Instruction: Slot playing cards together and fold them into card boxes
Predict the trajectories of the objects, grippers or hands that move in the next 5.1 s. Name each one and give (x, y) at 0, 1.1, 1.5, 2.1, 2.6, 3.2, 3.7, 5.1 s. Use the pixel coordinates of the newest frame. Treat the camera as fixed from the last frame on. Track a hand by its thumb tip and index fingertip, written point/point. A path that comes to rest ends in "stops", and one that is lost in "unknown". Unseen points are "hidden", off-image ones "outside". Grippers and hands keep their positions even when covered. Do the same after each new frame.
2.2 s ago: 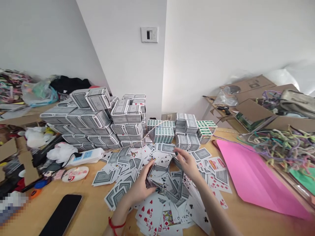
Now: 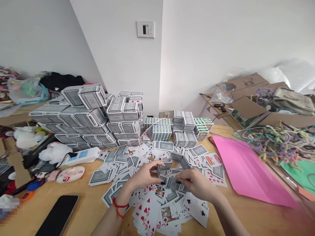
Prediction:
heart-shaped playing card frame: (173, 170) (170, 171) (168, 171) (168, 171) (165, 172) (163, 174) (163, 175) (162, 177)
left hand: (162, 183)/(165, 168) (158, 187)/(161, 172) (159, 191)/(160, 174) (162, 191)/(164, 173) (157, 184)/(164, 175) (152, 163)/(155, 157) (143, 157)/(152, 160) (147, 157)/(156, 162)
right hand: (182, 178)/(181, 187) (182, 181)/(176, 183) (179, 180)/(174, 187) (178, 179)/(175, 188) (178, 182)/(172, 188) (179, 149)/(171, 149) (179, 153)/(169, 159) (172, 159)/(166, 162)

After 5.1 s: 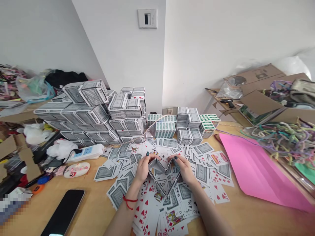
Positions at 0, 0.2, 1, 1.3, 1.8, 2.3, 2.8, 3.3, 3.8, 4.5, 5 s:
heart-shaped playing card frame: (165, 175) (164, 177) (164, 172) (164, 171) (165, 175) (167, 177) (170, 180) (169, 178) (166, 174) (167, 175) (164, 162)
left hand: (150, 155)/(159, 159) (148, 155)/(159, 159) (152, 158)/(159, 160) (153, 161)/(159, 164) (152, 158)/(157, 160) (161, 168)/(162, 158) (164, 166)/(166, 167) (170, 193)/(173, 186) (173, 189)/(177, 183) (152, 148)/(162, 154) (146, 144)/(152, 144)
right hand: (176, 157)/(169, 160) (178, 157)/(171, 157) (158, 184)/(153, 177) (157, 184)/(152, 178) (174, 176)/(168, 168) (175, 159)/(171, 155) (176, 160)/(171, 159) (177, 161)/(171, 157) (177, 161)/(171, 160) (181, 153)/(173, 154) (184, 145)/(175, 140)

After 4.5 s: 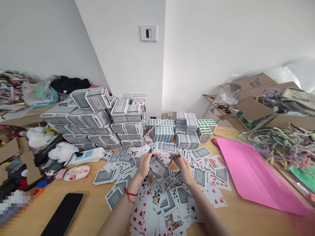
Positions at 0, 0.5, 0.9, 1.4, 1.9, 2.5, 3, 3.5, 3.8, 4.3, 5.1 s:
heart-shaped playing card frame: (164, 172) (162, 162) (162, 163) (159, 170) stops
gray-backed playing card: hidden hidden hidden (127, 156) (126, 155) (140, 162) (145, 147) (155, 147) (157, 148) (156, 145) (156, 145)
gray-backed red face card: (166, 147) (166, 147) (166, 147) (166, 147) (166, 147) (164, 147) (167, 149) (169, 146) (169, 148) (172, 151) (166, 149)
left hand: (152, 152)/(161, 157) (145, 148)/(152, 148) (142, 157)/(148, 152) (131, 158)/(126, 152) (124, 163)/(124, 157) (134, 163)/(135, 164) (140, 149)/(139, 151) (152, 148)/(150, 149) (154, 149)/(152, 150) (152, 149)/(149, 148) (151, 149)/(151, 146)
right hand: (179, 156)/(172, 158) (183, 148)/(174, 144) (187, 158)/(180, 154) (187, 159)/(180, 160) (184, 162)/(179, 155) (171, 153)/(167, 148) (173, 149)/(173, 153) (172, 143)/(171, 148) (171, 146)/(170, 148) (174, 147)/(172, 148) (171, 149)/(168, 147)

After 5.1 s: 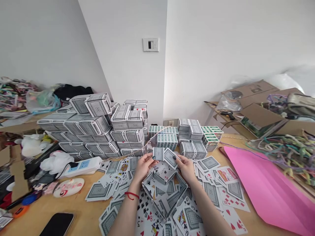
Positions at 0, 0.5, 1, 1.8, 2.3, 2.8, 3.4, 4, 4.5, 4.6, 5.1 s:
gray-backed playing card: (159, 154) (160, 157) (162, 158) (163, 160) (164, 159) (164, 158) (162, 158) (165, 163) (168, 156) stops
gray-backed red face card: (171, 158) (170, 162) (170, 162) (170, 164) (170, 162) (169, 161) (168, 161) (169, 165) (172, 158) stops
gray-backed playing card: hidden hidden hidden hidden (135, 163) (135, 163) (145, 160) (161, 162) (156, 155) stops
left hand: (154, 158)/(153, 154) (155, 159)/(155, 157) (158, 162)/(158, 161) (159, 163)/(159, 161) (156, 160)/(159, 157) (134, 170)/(132, 161) (140, 158)/(141, 158) (158, 158)/(159, 160) (153, 157)/(152, 160) (149, 155)/(148, 157) (151, 154)/(150, 156)
right hand: (175, 158)/(172, 156) (171, 162)/(168, 163) (171, 162)/(172, 168) (170, 164)/(172, 169) (173, 159)/(173, 163) (173, 159)/(173, 163) (172, 161)/(170, 158) (168, 166)/(168, 170) (173, 159)/(174, 165) (175, 158)/(174, 162) (174, 158)/(173, 162)

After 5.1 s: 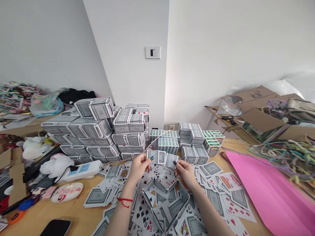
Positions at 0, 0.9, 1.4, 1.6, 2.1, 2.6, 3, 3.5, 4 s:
gray-backed playing card: (170, 161) (170, 160) (169, 161) (169, 162) (169, 162) (169, 159) (161, 153) (159, 167) (159, 167)
gray-backed red face card: (174, 162) (174, 161) (173, 162) (173, 163) (173, 162) (173, 159) (164, 152) (161, 171) (161, 171)
gray-backed playing card: (157, 157) (158, 159) (158, 160) (158, 161) (160, 161) (160, 159) (152, 154) stops
gray-backed playing card: hidden hidden hidden hidden hidden hidden (172, 164) (178, 160) (173, 158)
left hand: (152, 159)/(151, 161) (154, 161)/(150, 166) (154, 162)/(149, 168) (154, 163)/(149, 168) (157, 163)/(153, 168) (158, 162)/(156, 165) (150, 157)/(150, 159) (147, 154)/(147, 152) (148, 153)/(148, 151)
right hand: (176, 163)/(174, 167) (177, 161)/(173, 163) (177, 162)/(172, 162) (176, 163)/(171, 164) (175, 164)/(171, 167) (179, 160)/(174, 158) (171, 168)/(172, 159) (184, 158)/(183, 162) (178, 161)/(175, 159)

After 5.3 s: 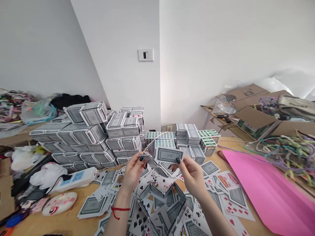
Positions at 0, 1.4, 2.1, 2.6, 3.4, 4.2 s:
gray-backed playing card: (158, 168) (153, 165) (154, 165) (154, 164) (159, 163) (169, 146)
gray-backed red face card: (163, 173) (156, 169) (157, 168) (157, 169) (161, 169) (169, 152)
gray-backed playing card: (149, 159) (146, 152) (146, 153) (147, 153) (155, 154) (168, 138)
gray-backed playing card: (169, 155) (166, 158) (168, 157) (170, 161) (167, 167) (174, 154)
left hand: (143, 158)/(144, 154) (141, 154)/(140, 149) (155, 165)/(139, 146) (154, 165)/(141, 146) (160, 170)/(151, 148) (131, 176)/(134, 169)
right hand: (179, 162)/(172, 165) (175, 163)/(172, 170) (177, 161)/(174, 167) (179, 162)/(181, 172) (173, 168)/(180, 177) (181, 156)/(183, 166)

